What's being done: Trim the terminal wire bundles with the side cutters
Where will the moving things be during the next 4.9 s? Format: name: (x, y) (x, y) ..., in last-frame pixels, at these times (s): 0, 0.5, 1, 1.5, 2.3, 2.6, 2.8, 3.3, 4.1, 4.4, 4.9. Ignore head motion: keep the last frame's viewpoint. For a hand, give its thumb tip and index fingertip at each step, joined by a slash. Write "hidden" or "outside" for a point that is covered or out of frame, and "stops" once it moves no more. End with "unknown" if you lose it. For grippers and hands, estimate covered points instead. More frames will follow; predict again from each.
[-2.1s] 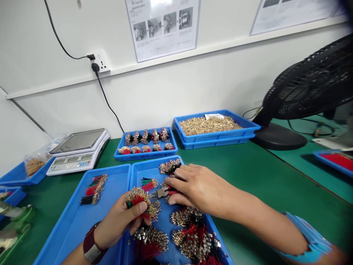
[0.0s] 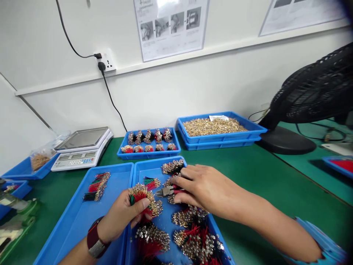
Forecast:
red and green terminal wire bundle: (141, 199) (143, 201) (143, 199) (141, 200) (142, 200) (143, 200) (143, 199) (143, 200) (142, 206) (141, 203) (143, 206)
red-handled side cutters: (169, 191) (169, 196) (169, 197) (168, 194) (168, 196) (168, 192) (168, 192) (168, 197) (167, 202) (167, 200) (170, 195)
left hand: (151, 197)/(147, 207) (152, 200)/(149, 211) (151, 194)/(148, 205) (150, 198)/(148, 205) (153, 197)/(149, 208) (154, 198)/(148, 207) (154, 197)/(149, 209) (153, 196)/(148, 209) (151, 204)/(146, 216) (150, 201)/(147, 210) (152, 205)/(150, 215)
right hand: (173, 199)/(176, 188) (173, 205)/(180, 195) (172, 205)/(181, 198) (172, 204)/(174, 190) (173, 206)/(179, 196) (172, 201)/(175, 188) (171, 201)/(175, 189) (172, 208)/(181, 198) (171, 215)/(174, 198) (171, 213)/(179, 201) (174, 205)/(177, 193)

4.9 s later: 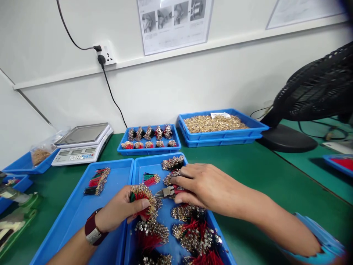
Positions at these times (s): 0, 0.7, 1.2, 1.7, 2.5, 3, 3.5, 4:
red and green terminal wire bundle: (143, 201) (143, 203) (144, 203) (144, 199) (143, 207) (142, 215) (143, 211) (145, 205)
red-handled side cutters: (170, 191) (168, 197) (170, 198) (167, 192) (167, 200) (166, 209) (167, 205) (170, 190)
left hand: (152, 200)/(150, 209) (152, 202)/(146, 215) (154, 199)/(151, 210) (155, 198)/(149, 206) (153, 208)/(149, 217) (148, 217)/(147, 223) (151, 209)/(148, 216) (153, 203)/(151, 206)
right hand: (174, 200)/(176, 189) (173, 208)/(170, 190) (174, 208)/(182, 198) (171, 202)/(174, 188) (171, 214)/(178, 198) (170, 221)/(172, 203) (170, 216)/(179, 204) (174, 197)/(175, 188)

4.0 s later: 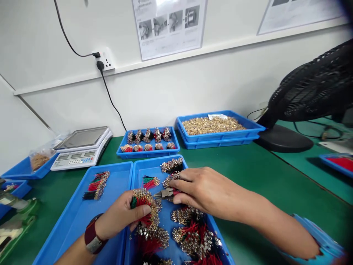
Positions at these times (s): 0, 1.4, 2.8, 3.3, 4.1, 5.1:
red-handled side cutters: (169, 193) (170, 194) (168, 195) (168, 200) (168, 196) (168, 194)
left hand: (152, 206)/(151, 209) (153, 200)/(150, 212) (152, 205)/(149, 208) (152, 209)/(149, 217) (154, 208)/(151, 209) (152, 200)/(148, 206)
right hand: (173, 199)/(174, 190) (173, 205)/(179, 195) (173, 205)/(174, 192) (172, 212)/(176, 199) (171, 206)/(172, 191) (171, 204)/(175, 192)

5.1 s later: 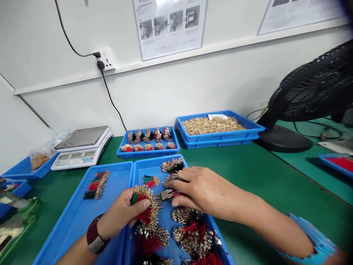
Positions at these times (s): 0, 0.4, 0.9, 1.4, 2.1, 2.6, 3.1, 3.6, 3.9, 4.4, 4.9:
red and green terminal wire bundle: (145, 205) (145, 207) (144, 206) (145, 211) (145, 209) (144, 211) (144, 211) (145, 213) (145, 212) (146, 207) (146, 208)
left hand: (152, 199)/(148, 205) (153, 201)/(149, 207) (153, 199)/(147, 208) (153, 205)/(150, 208) (152, 203)/(149, 208) (151, 207)/(149, 212) (151, 205)/(150, 213) (153, 211)/(151, 212) (151, 205)/(150, 211) (154, 199)/(150, 207) (156, 200)/(151, 208)
right hand: (171, 203)/(174, 191) (170, 207)/(171, 191) (171, 210)/(176, 199) (171, 207)/(171, 193) (172, 210)/(176, 198) (172, 212)/(175, 197) (172, 213)/(177, 201) (173, 207)/(172, 191) (173, 209)/(177, 197) (172, 205)/(177, 194) (169, 204)/(175, 193)

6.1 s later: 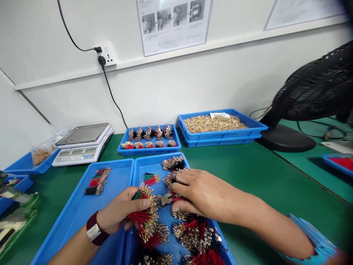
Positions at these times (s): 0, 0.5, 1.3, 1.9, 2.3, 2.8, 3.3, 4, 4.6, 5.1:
red and green terminal wire bundle: (145, 210) (145, 206) (144, 210) (145, 208) (147, 208) (147, 210) (147, 200) (147, 203) (147, 203) (146, 207)
red-handled side cutters: (168, 199) (168, 197) (168, 194) (169, 196) (170, 191) (171, 195) (171, 193) (169, 192) (170, 199) (169, 194)
left hand: (153, 201)/(150, 208) (154, 197)/(152, 204) (152, 204)/(151, 208) (152, 200)/(150, 208) (155, 203)/(151, 207) (155, 205)/(153, 208) (153, 191)/(149, 200) (155, 196)/(150, 201) (155, 193)/(150, 203) (157, 198)/(152, 207)
right hand: (171, 211)/(179, 198) (172, 208)/(180, 198) (172, 204)/(173, 190) (171, 206)/(181, 198) (173, 200)/(174, 187) (174, 205)/(179, 194) (173, 202)/(182, 195) (172, 202)/(178, 192) (173, 210)/(181, 199) (172, 205)/(176, 192)

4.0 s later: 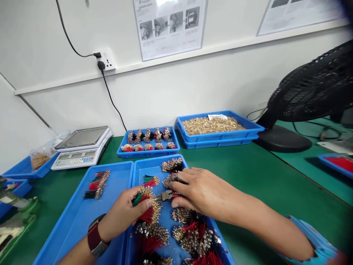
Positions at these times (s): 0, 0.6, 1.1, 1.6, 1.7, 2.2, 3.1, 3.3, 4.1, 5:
red and green terminal wire bundle: (146, 206) (146, 206) (146, 210) (147, 207) (146, 208) (146, 212) (143, 218) (142, 219) (140, 220) (144, 221)
red-handled side cutters: (168, 194) (169, 202) (168, 197) (168, 201) (169, 202) (169, 198) (169, 201) (168, 202) (166, 205) (170, 197)
left hand: (154, 198)/(150, 204) (154, 196)/(150, 206) (156, 201)/(151, 210) (154, 197)/(151, 208) (154, 198)/(151, 208) (153, 205)/(151, 211) (150, 208)/(151, 212) (149, 209)/(150, 213) (147, 210)/(150, 216) (152, 215)/(153, 212)
right hand: (171, 204)/(177, 194) (172, 212)/(180, 202) (171, 207)/(175, 194) (171, 211)/(180, 201) (171, 212)/(179, 201) (173, 210)/(180, 199) (172, 212)/(180, 200) (171, 215)/(180, 201) (170, 218)/(174, 202) (173, 208)/(180, 198)

